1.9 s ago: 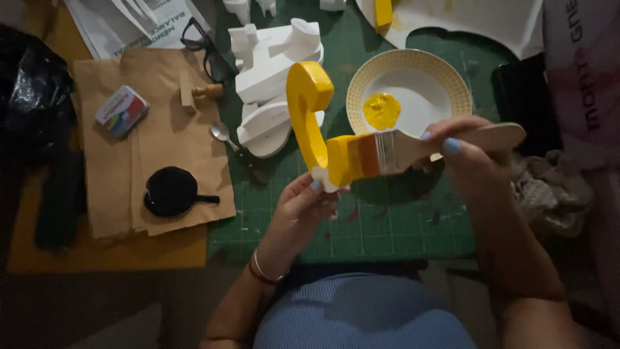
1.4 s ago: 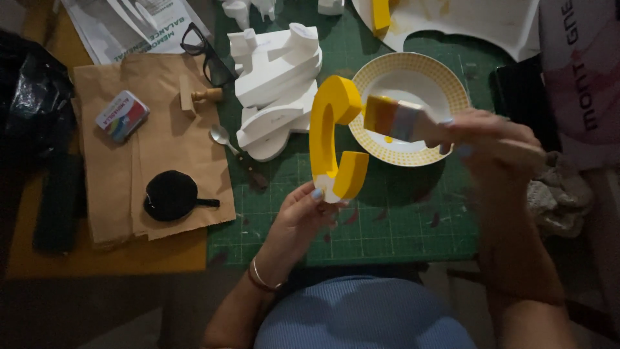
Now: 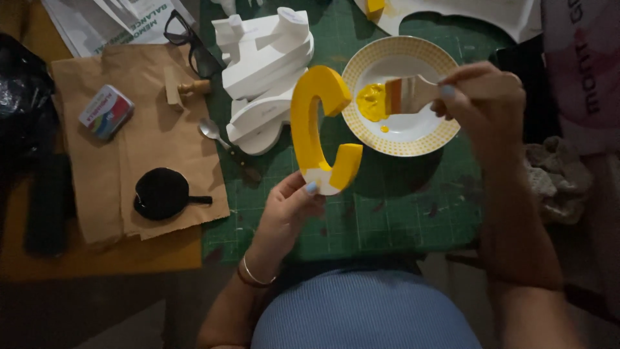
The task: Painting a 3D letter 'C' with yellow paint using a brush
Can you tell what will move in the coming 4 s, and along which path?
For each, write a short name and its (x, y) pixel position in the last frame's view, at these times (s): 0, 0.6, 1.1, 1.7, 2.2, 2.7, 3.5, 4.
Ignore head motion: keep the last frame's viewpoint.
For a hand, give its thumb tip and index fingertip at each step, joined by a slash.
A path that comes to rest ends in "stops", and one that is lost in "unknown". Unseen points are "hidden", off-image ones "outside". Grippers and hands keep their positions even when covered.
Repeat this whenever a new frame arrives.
yellow 3D letter C: (305, 131) (275, 119) (303, 116) (304, 121) (262, 147) (298, 123) (294, 125) (291, 136)
flat wooden-handled paintbrush: (441, 93) (443, 92) (409, 157) (422, 142) (441, 143) (407, 168) (425, 151) (425, 170)
left hand: (314, 186)/(325, 173) (313, 175)/(314, 165) (325, 183)/(314, 169) (323, 185)/(313, 161) (317, 181)/(314, 172) (323, 186)/(315, 167) (325, 190)/(317, 169) (309, 181)/(322, 166)
right hand: (446, 88)/(439, 101) (466, 75)/(469, 78) (415, 156)/(400, 155) (436, 134)/(422, 132) (467, 138)/(446, 136) (400, 170)/(390, 178) (437, 153)/(418, 148) (456, 163)/(419, 170)

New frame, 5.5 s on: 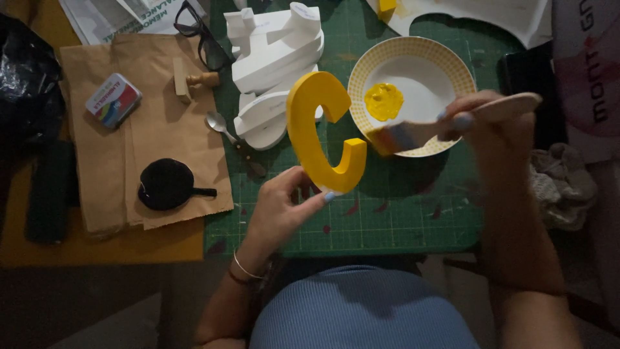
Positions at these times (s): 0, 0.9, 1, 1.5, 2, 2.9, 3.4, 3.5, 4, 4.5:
yellow 3D letter C: (304, 136) (328, 140) (329, 137) (319, 122) (332, 97) (351, 89) (357, 90) (357, 91) (333, 90) (318, 89)
flat wooden-handled paintbrush: (450, 124) (449, 124) (457, 125) (458, 122) (470, 114) (455, 121) (436, 115) (421, 121) (491, 102) (452, 112)
left hand: (330, 198)/(325, 183) (333, 197)/(320, 188) (331, 193)/(319, 184) (321, 178)/(313, 157) (325, 162)/(312, 140) (326, 143)/(312, 118) (328, 145)/(316, 127) (328, 144)/(317, 126) (326, 151)/(323, 128) (316, 149)/(334, 139)
right hand: (454, 113)/(447, 115) (458, 109)/(449, 114) (466, 107)/(456, 113) (473, 107)/(462, 113) (501, 101)/(489, 98) (469, 103)/(470, 106) (438, 98)/(436, 102) (419, 106)/(417, 107) (508, 78)/(512, 88) (446, 113)/(445, 113)

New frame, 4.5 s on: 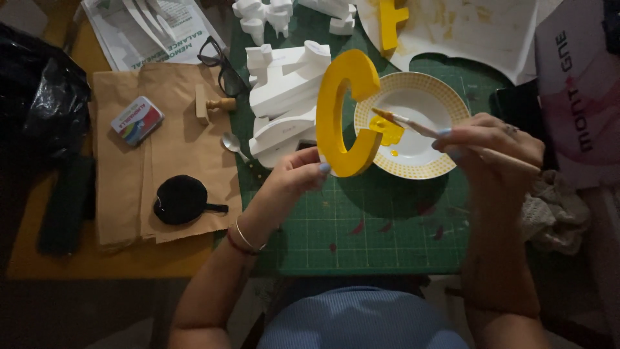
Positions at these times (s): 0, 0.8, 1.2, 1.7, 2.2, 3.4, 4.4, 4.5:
yellow 3D letter C: (329, 116) (346, 130) (329, 113) (300, 106) (314, 95) (326, 100) (296, 106) (299, 107)
flat wooden-handled paintbrush: (450, 139) (467, 128) (498, 115) (467, 114) (408, 120) (404, 127) (475, 133) (439, 161)
left hand: (327, 169)/(342, 160) (335, 184)/(351, 174) (333, 173)/(343, 151) (326, 162)/(324, 148) (351, 154)/(350, 136) (337, 151)/(344, 129) (314, 133)/(318, 128) (318, 136)/(321, 131)
right hand: (445, 139)/(444, 139) (477, 133)/(469, 127) (513, 113)/(510, 109) (468, 104)/(459, 104) (402, 135)/(403, 113) (396, 138)/(394, 121) (458, 141)/(479, 144) (479, 190)/(447, 164)

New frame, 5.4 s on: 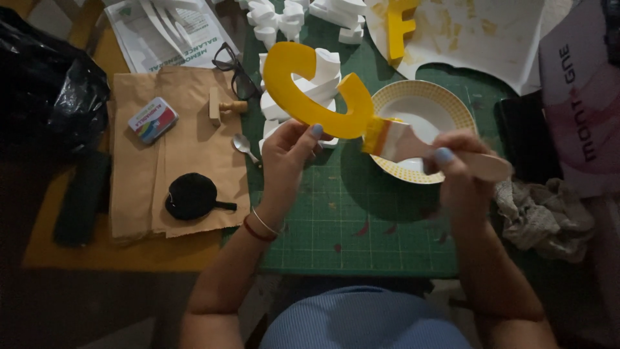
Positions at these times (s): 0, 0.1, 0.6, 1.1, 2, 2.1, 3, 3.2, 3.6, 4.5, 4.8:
yellow 3D letter C: (300, 107) (302, 108) (332, 117) (327, 117) (353, 136) (354, 136) (360, 143) (360, 143) (341, 124) (312, 119) (317, 121)
flat wooden-handled paintbrush: (431, 152) (436, 157) (434, 142) (419, 154) (419, 162) (428, 168) (449, 147) (418, 142) (441, 170) (396, 179) (372, 194)
left hand: (316, 130)/(320, 127) (320, 131)/(321, 128) (349, 149)/(347, 146) (344, 145)/(345, 143) (365, 162)/(364, 164) (362, 163)/(361, 165) (364, 171)/(363, 167) (365, 174)/(363, 170) (349, 155)/(352, 152) (302, 130)/(315, 136) (301, 130)/(320, 139)
right hand: (439, 156)/(433, 150) (442, 157)/(439, 157) (440, 167)/(437, 144) (423, 162)/(414, 160) (409, 174)/(409, 161) (426, 175)/(420, 166) (460, 150)/(447, 143) (413, 166)/(411, 140) (447, 173)/(429, 167) (403, 198)/(389, 184) (384, 214)/(366, 203)

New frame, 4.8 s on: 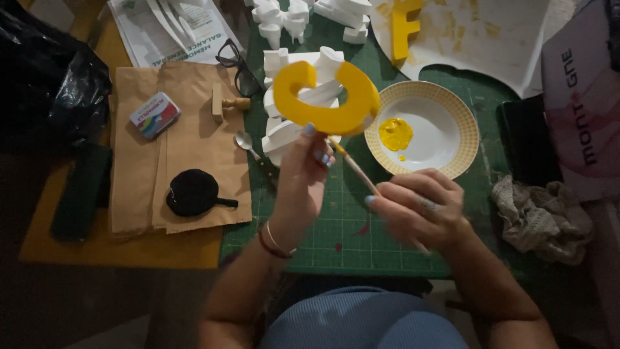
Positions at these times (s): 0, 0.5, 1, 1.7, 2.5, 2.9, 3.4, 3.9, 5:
flat wooden-handled paintbrush: (376, 192) (376, 189) (377, 189) (396, 184) (394, 177) (394, 175) (408, 168) (432, 158) (457, 156)
left hand: (306, 127)/(324, 136) (315, 133)/(335, 138) (314, 134)/(328, 142) (307, 132)/(325, 139) (313, 133)/(336, 136) (317, 130)/(343, 130) (311, 133)/(335, 133) (310, 130)/(331, 127) (336, 144)/(339, 136)
right hand: (387, 212)/(369, 201) (384, 205)/(371, 195) (377, 206)/(372, 196) (398, 209)/(395, 197) (397, 183)/(385, 181) (399, 177)/(386, 172) (411, 169)/(401, 166) (442, 158)/(433, 159) (459, 178)/(463, 161)

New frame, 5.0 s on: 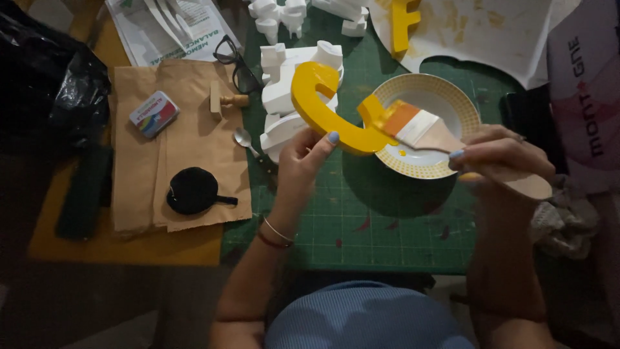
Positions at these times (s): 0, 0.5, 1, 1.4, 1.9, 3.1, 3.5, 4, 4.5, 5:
yellow 3D letter C: (325, 121) (332, 123) (324, 125) (324, 127) (326, 127) (319, 121) (324, 120) (335, 121) (340, 118) (355, 123)
flat wooden-handled paintbrush: (455, 150) (423, 183) (385, 199) (407, 213) (410, 203) (420, 192) (408, 173) (405, 161) (400, 162) (440, 127)
left hand: (332, 140)/(335, 132) (327, 137)/(337, 130) (322, 137)/(334, 137) (321, 134)/(331, 136) (324, 140)/(332, 138) (322, 143)/(326, 136) (328, 143)/(327, 140) (342, 157)/(331, 150) (346, 159)/(331, 151) (349, 170)/(336, 157)
right hand: (457, 173)/(461, 156) (432, 197)/(422, 183) (384, 209)/(377, 203) (407, 224)/(402, 215) (410, 204)/(404, 199) (424, 194)/(416, 189) (410, 174)/(404, 164) (403, 169)/(397, 161) (397, 166)/(392, 157) (454, 123)/(442, 120)

